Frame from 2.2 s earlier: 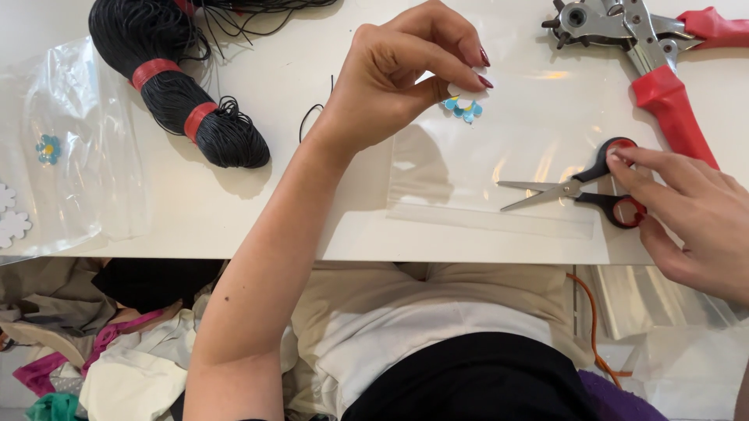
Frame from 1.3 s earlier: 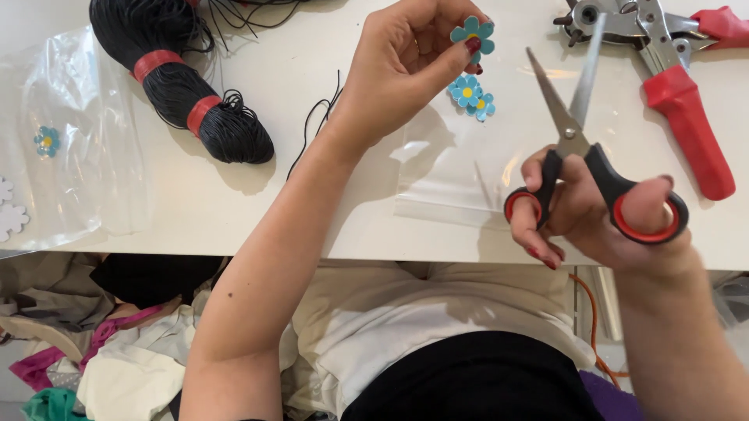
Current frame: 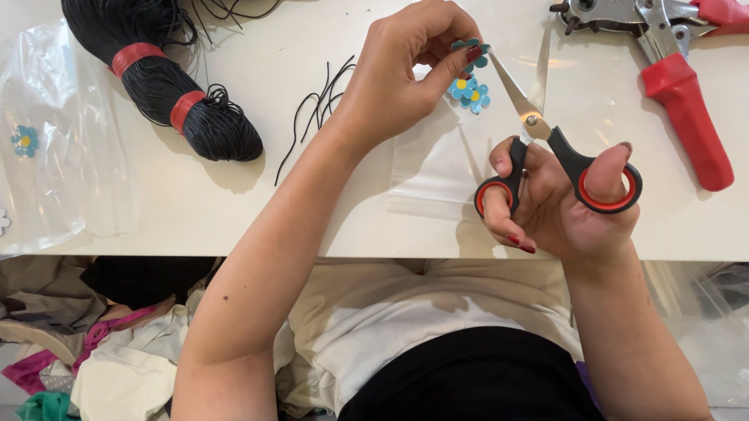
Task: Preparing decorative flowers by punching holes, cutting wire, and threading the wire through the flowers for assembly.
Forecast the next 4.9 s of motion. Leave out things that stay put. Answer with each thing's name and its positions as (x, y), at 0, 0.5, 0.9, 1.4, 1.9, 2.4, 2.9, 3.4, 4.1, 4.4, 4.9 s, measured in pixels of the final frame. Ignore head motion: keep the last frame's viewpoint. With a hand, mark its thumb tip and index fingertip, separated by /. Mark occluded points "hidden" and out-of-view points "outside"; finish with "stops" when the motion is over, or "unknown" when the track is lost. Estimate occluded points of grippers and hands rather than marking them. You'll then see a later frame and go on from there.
black and red scissors: (535, 124) (533, 127) (532, 126) (535, 126) (553, 127) (545, 128) (544, 126) (541, 124) (535, 128) (530, 138) (582, 129)
left hand: (474, 52)/(476, 58) (457, 58)/(477, 58) (464, 56)/(482, 55) (462, 57)/(491, 47) (474, 52)/(493, 36) (484, 47)/(478, 59) (474, 50)/(475, 63) (466, 51)/(477, 59) (466, 54)/(479, 61) (452, 66)/(479, 71) (474, 46)/(485, 43)
right hand: (629, 151)/(503, 184) (624, 153)/(499, 185) (620, 154)/(497, 182) (631, 151)/(504, 185) (657, 155)/(521, 188) (647, 160)/(511, 191) (648, 157)/(512, 190) (640, 155)/(510, 187) (628, 157)/(505, 187) (607, 162)/(501, 189) (637, 162)/(543, 181)

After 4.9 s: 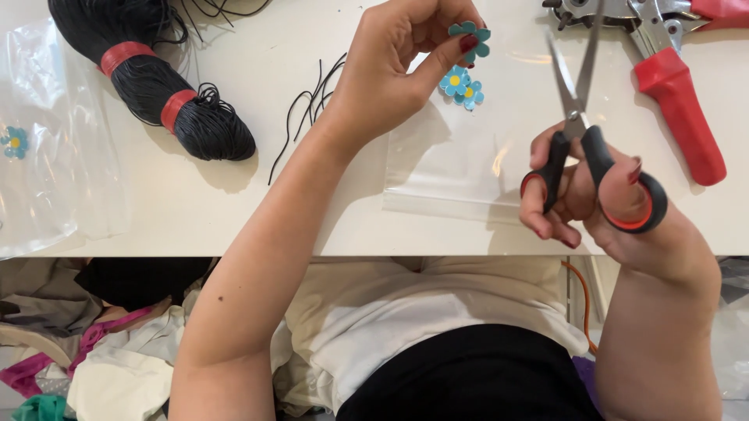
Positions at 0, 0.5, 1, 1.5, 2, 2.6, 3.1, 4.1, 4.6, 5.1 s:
black and red scissors: (575, 123) (564, 135) (613, 133) (596, 134) (575, 130) stops
blue flower cutout with white back: (469, 41) (484, 44) (492, 47) (502, 56) (514, 74) stops
left hand: (466, 41)/(477, 37) (457, 38)/(472, 59) (475, 43)/(480, 61) (498, 52)/(477, 74) (509, 73)/(489, 95) (502, 81)/(483, 107) (497, 77)/(486, 99) (498, 81)/(487, 104) (490, 87)/(500, 98) (509, 76)/(488, 98)
right hand: (630, 155)/(538, 176) (611, 185)/(526, 186) (614, 187)/(639, 118) (621, 163)/(645, 96) (528, 99)/(579, 90) (530, 93)/(595, 53) (526, 89)/(596, 53) (532, 91)/(599, 61) (535, 81)/(592, 65) (574, 65)/(617, 53)

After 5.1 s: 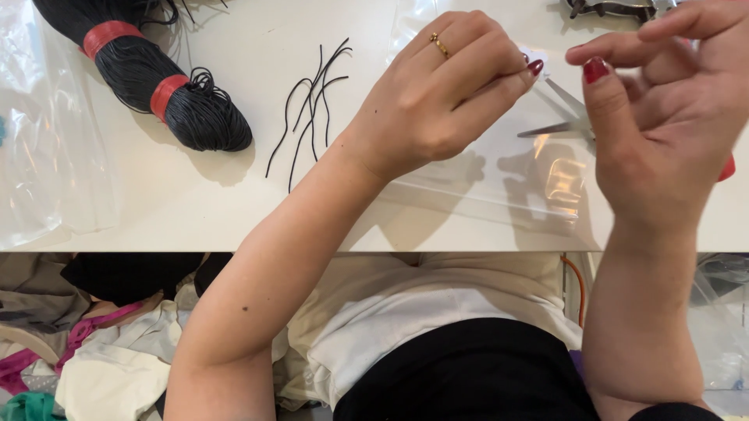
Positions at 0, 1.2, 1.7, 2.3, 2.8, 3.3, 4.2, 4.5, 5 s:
blue flower cutout with white back: (534, 64) (529, 88) (531, 91) (532, 93) (531, 91) (516, 62) (518, 96) (518, 95) (512, 98)
left hand: (527, 65)/(503, 88) (510, 72)/(496, 99) (513, 71)/(492, 106) (516, 74)/(492, 108) (516, 74)/(487, 108) (527, 63)/(510, 65) (537, 108)/(506, 75) (533, 106)/(505, 75) (529, 109)/(499, 78)
right hand: (589, 55)/(637, 43) (546, 80)/(574, 58) (545, 87)/(594, 54) (545, 90)/(602, 50) (552, 87)/(593, 48) (587, 59)/(646, 32) (530, 96)/(594, 37) (557, 41)/(588, 72) (531, 88)/(575, 38)

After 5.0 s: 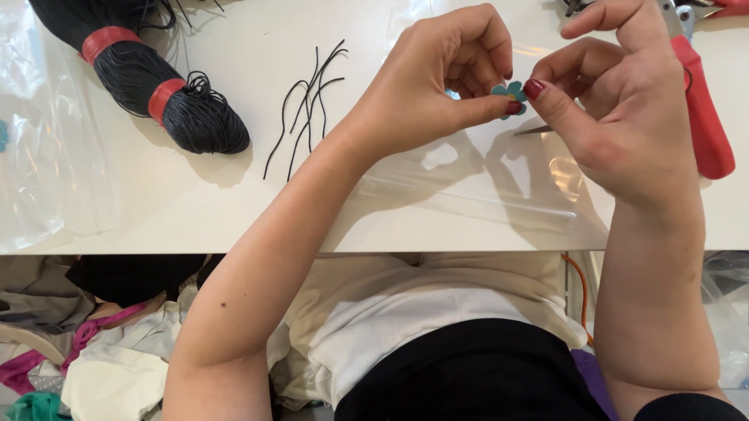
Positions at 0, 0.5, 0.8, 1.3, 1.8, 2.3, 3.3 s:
blue flower cutout with white back: (509, 97) (512, 89) (527, 81) (528, 71) (526, 70) (525, 77) (516, 88)
left hand: (526, 108)/(496, 77) (528, 94)/(500, 72) (501, 47)/(484, 95) (499, 73)/(474, 118) (504, 77)/(479, 120) (514, 58)/(486, 99) (512, 68)/(484, 107)
right hand: (528, 88)/(572, 36) (556, 71)/(587, 30) (540, 97)/(615, 36) (542, 86)/(598, 35) (546, 83)/(599, 32) (554, 71)/(576, 44) (530, 96)/(569, 52)

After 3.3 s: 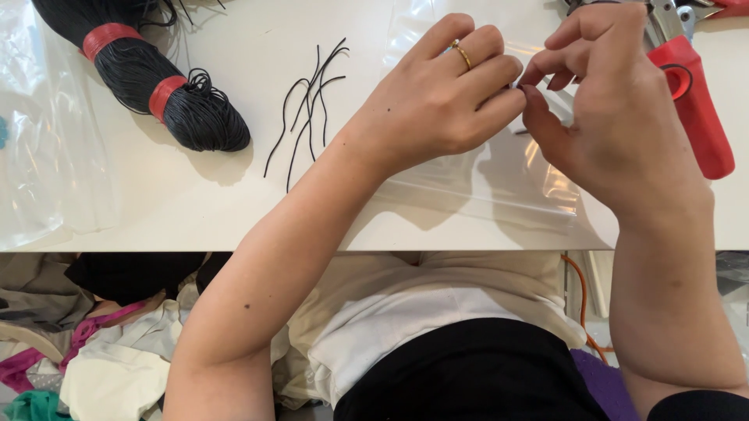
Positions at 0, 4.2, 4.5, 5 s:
blue flower cutout with white back: (516, 85) (460, 47) (449, 43) (462, 10)
short black cord piece: hidden hidden (615, 27) outside
left hand: (512, 65)/(484, 104) (437, 32)/(453, 18) (454, 39)/(452, 29) outside

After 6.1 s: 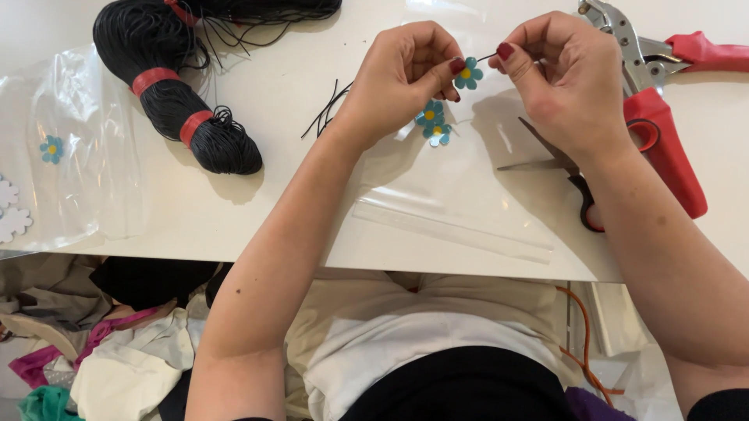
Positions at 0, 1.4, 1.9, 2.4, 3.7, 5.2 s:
blue flower cutout with white back: (467, 74) (473, 83) (488, 61) (489, 58) (484, 64) hidden
short black cord piece: (491, 56) (520, 107) (532, 100) (499, 65) (492, 66) (516, 112)
left hand: (463, 64)/(458, 71) (464, 75)/(467, 77) (469, 65)/(480, 72) (469, 61)/(476, 70) (468, 69)/(469, 80) (459, 54)/(460, 67)
right hand: (496, 51)/(502, 53) (482, 71)/(476, 67) (504, 49)/(501, 55) (506, 50)/(500, 58) (495, 67)/(492, 67) (506, 58)/(507, 62)

